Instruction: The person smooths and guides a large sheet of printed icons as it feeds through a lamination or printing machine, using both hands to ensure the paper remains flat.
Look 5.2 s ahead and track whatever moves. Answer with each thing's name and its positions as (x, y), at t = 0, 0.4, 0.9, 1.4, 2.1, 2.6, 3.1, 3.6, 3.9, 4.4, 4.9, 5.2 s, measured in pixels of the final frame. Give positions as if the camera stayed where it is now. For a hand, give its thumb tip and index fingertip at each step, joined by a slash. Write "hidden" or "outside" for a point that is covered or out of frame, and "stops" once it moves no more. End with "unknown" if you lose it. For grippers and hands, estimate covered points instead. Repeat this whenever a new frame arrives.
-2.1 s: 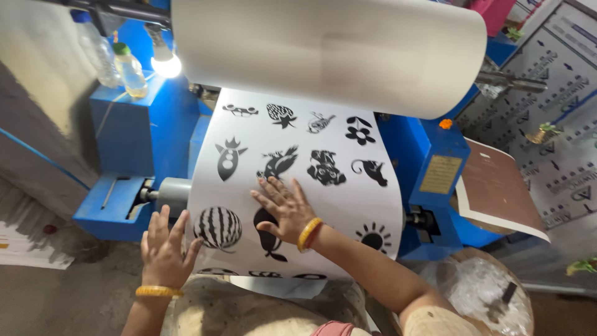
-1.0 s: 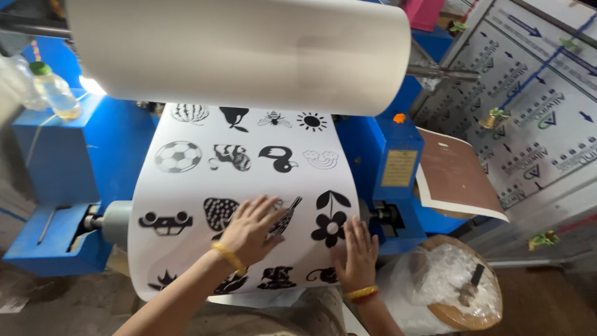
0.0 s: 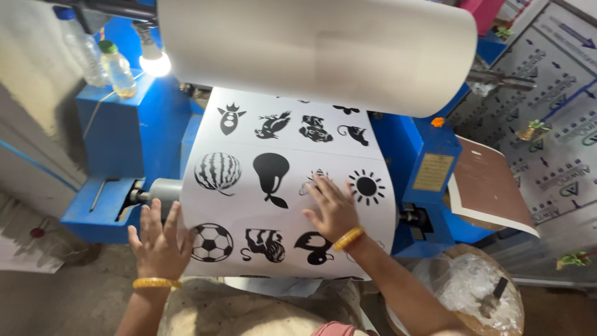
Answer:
left hand: (194, 232)/(175, 204) (181, 263)/(160, 235) (221, 248)/(211, 217) (354, 233)/(360, 204) (200, 217)/(183, 189) (161, 274)/(141, 246) (195, 257)/(181, 228) (342, 225)/(342, 196) (330, 166)/(322, 149) (208, 178)/(182, 157) (163, 245)/(135, 221) (188, 237)/(166, 211)
right hand: (305, 211)/(310, 184) (247, 176)/(253, 153) (368, 183)/(378, 169) (356, 273)/(374, 247) (326, 238)/(336, 207) (214, 216)/(208, 182) (343, 162)/(353, 150) (362, 247)/(375, 224) (359, 263)/(372, 239) (307, 220)/(322, 183) (274, 155)/(280, 137) (351, 161)/(367, 143)

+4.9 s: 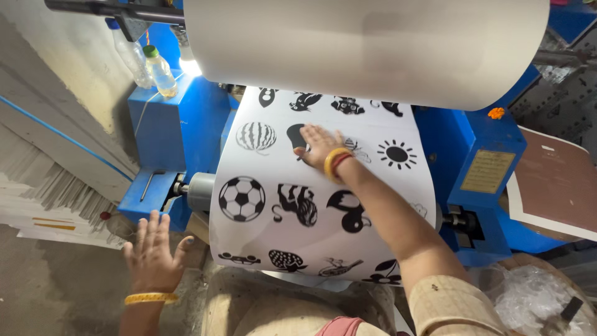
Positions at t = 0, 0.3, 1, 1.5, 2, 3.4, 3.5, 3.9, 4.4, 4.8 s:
white sheet printed with black icons: (323, 187) (316, 187) (311, 186) (320, 186) (317, 191) (312, 184) (314, 185) (320, 187) (324, 187) (318, 189)
left hand: (188, 239)/(164, 215) (209, 233)/(190, 207) (378, 190)/(375, 162) (253, 167)/(232, 145) (225, 255)/(203, 224) (296, 137)/(285, 125) (265, 138)/(252, 125) (232, 233)/(216, 208) (229, 266)/(215, 235) (253, 252)/(243, 220)
right hand: (295, 150)/(303, 130) (380, 154)/(400, 134) (375, 260)/(395, 235) (369, 226)/(390, 195) (261, 170)/(261, 149) (385, 256)/(402, 229) (385, 255)/(402, 228) (307, 239)/(311, 196) (289, 151)/(294, 132) (407, 162)/(420, 146)

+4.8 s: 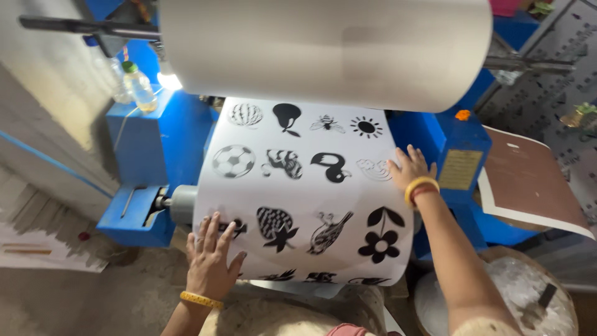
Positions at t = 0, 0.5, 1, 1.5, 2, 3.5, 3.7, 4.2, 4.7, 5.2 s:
left hand: (243, 255)/(232, 223) (373, 235)/(378, 201) (250, 153)/(240, 139) (211, 254)/(191, 227) (204, 264)/(185, 237) (227, 215)/(206, 189) (221, 251)/(203, 221) (201, 266)/(180, 239) (296, 232)/(288, 200) (360, 195)/(357, 171)
right hand: (387, 162)/(398, 146) (379, 248)/(396, 220) (371, 242)/(385, 213) (269, 223)/(269, 188) (333, 147)/(340, 131) (342, 237)/(352, 206) (281, 240)/(276, 204) (309, 158)/(314, 141) (380, 220)/(389, 201) (366, 259)/(377, 236)

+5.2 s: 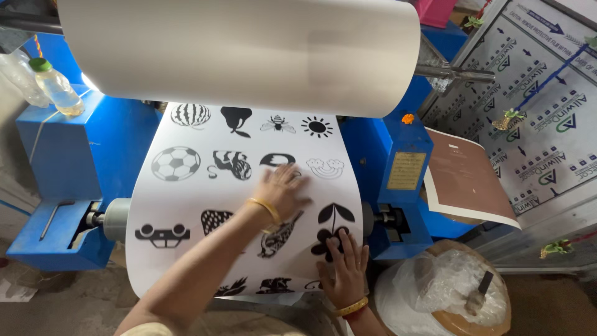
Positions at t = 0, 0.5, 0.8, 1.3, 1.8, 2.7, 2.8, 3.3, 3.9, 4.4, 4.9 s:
white sheet printed with black icons: (246, 199) (256, 199) (257, 196) (261, 200) (250, 202) (256, 196) (256, 194) (267, 200) (255, 203) (250, 201) (256, 198)
left hand: (312, 200)/(308, 175) (169, 225)/(146, 197) (168, 274)/(143, 243) (170, 284)/(148, 252) (294, 248)/(297, 213) (166, 240)/(141, 213) (164, 262)/(137, 234) (159, 291)/(136, 262) (249, 246)/(240, 210) (306, 195)/(300, 170) (159, 228)/(138, 199)
right hand: (321, 263)/(330, 240) (292, 248)/(297, 217) (212, 219)/(210, 187) (306, 156)/(315, 141) (327, 263)/(346, 235) (278, 248)/(284, 213) (244, 250)/(241, 212) (221, 181)/(226, 157) (346, 231)/(360, 208) (325, 269)/(337, 242) (283, 256)/(286, 223)

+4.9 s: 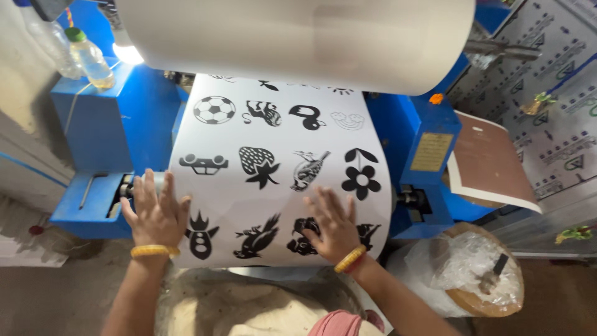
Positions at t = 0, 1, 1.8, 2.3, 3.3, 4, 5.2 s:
white sheet printed with black icons: (280, 174) (281, 180) (276, 176) (284, 177) (284, 177) (283, 177) (289, 182)
left hand: (187, 199)/(167, 172) (205, 251)/(189, 218) (314, 152)/(306, 137) (183, 201)/(162, 182) (208, 229)/(189, 200) (304, 148)/(298, 134) (178, 259)/(159, 229)
right hand: (305, 231)/(309, 198) (361, 163)/(372, 146) (348, 244)/(362, 218) (333, 206)/(345, 177) (340, 145)/(353, 128) (340, 230)/(360, 202) (310, 138)/(320, 123)

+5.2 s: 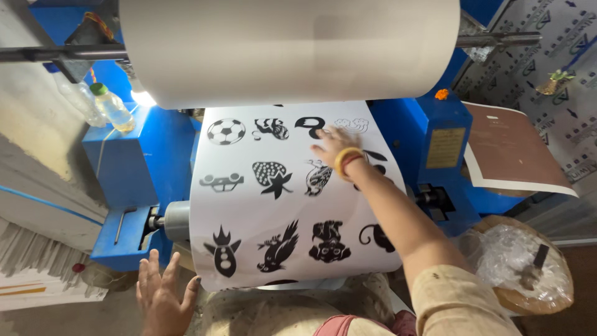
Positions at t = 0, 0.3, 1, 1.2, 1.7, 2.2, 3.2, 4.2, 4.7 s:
white sheet printed with black icons: (297, 193) (286, 190) (284, 188) (282, 193) (292, 192) (290, 187) (291, 189) (304, 190) (293, 196)
left hand: (197, 281)/(176, 254) (236, 249)/(222, 218) (325, 159)/(318, 142) (250, 156)/(238, 144) (215, 266)/(191, 242) (195, 277)/(168, 254) (329, 172)/(320, 152) (195, 298)/(172, 273) (208, 289)/(192, 262)
right hand: (312, 147)/(320, 132) (357, 167)/(366, 148) (362, 239)/(376, 211) (360, 236)/(375, 206) (261, 242)/(252, 205) (300, 152)/(308, 135) (354, 240)/(372, 209) (228, 223)/(221, 190) (341, 155)/(348, 138)

